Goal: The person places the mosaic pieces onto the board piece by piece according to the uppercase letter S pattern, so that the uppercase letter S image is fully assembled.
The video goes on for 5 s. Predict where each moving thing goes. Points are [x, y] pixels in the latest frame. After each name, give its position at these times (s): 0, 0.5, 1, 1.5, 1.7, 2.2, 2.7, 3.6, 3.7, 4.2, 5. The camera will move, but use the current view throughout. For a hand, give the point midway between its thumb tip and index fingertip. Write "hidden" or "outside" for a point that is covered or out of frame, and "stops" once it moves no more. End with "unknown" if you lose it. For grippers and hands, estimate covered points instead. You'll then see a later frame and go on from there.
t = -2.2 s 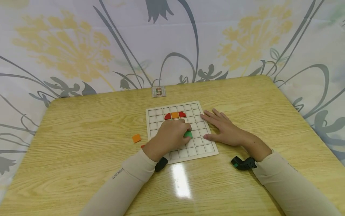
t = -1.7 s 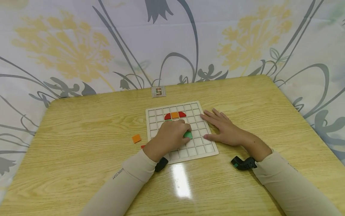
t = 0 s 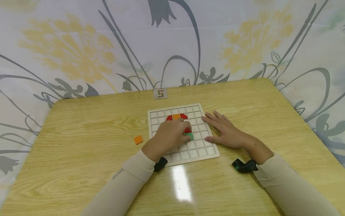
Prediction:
left hand: [192, 135] [181, 131] [168, 133] [161, 135] [159, 135] [160, 134] [154, 136] [149, 149] stops

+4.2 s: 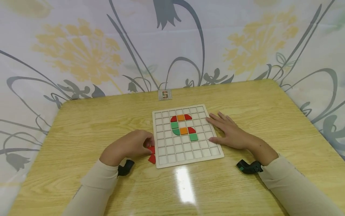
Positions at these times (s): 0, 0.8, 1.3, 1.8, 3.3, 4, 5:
red quarter-circle tile: [152, 149] [151, 150] [152, 146] [166, 135] [195, 140] [195, 143] [195, 144]
left hand: [153, 150] [154, 150] [153, 148] [168, 139] [196, 139] [197, 142] [195, 144]

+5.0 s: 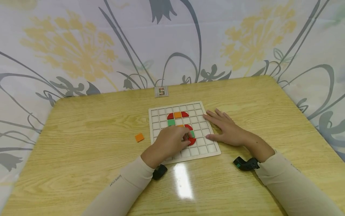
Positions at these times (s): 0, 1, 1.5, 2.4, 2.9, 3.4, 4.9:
left hand: [192, 141] [192, 143] [191, 144] [192, 141] [189, 139] [176, 134] [141, 141]

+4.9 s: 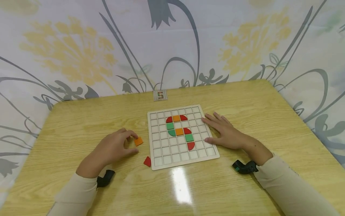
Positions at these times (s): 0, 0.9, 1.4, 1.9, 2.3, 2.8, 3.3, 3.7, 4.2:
orange square tile: [139, 142] [138, 141] [138, 142] [135, 142] [135, 137] [152, 133] [171, 134] [183, 133] [190, 133]
left hand: [140, 144] [140, 143] [139, 143] [136, 143] [136, 139] [153, 135] [172, 136] [182, 135] [189, 134]

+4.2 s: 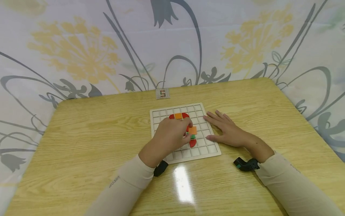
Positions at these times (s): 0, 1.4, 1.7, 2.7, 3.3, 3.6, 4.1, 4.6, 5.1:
orange square tile: [192, 130] [185, 143] stops
left hand: [191, 131] [182, 145] [183, 144] [173, 135] [155, 152] [154, 156] [152, 157] [152, 158] [151, 155]

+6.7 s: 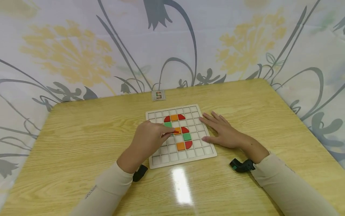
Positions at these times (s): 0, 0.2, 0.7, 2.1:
red quarter-circle tile: [174, 132] [173, 136] [172, 143] hidden
left hand: [175, 133] [175, 138] [174, 145] unknown

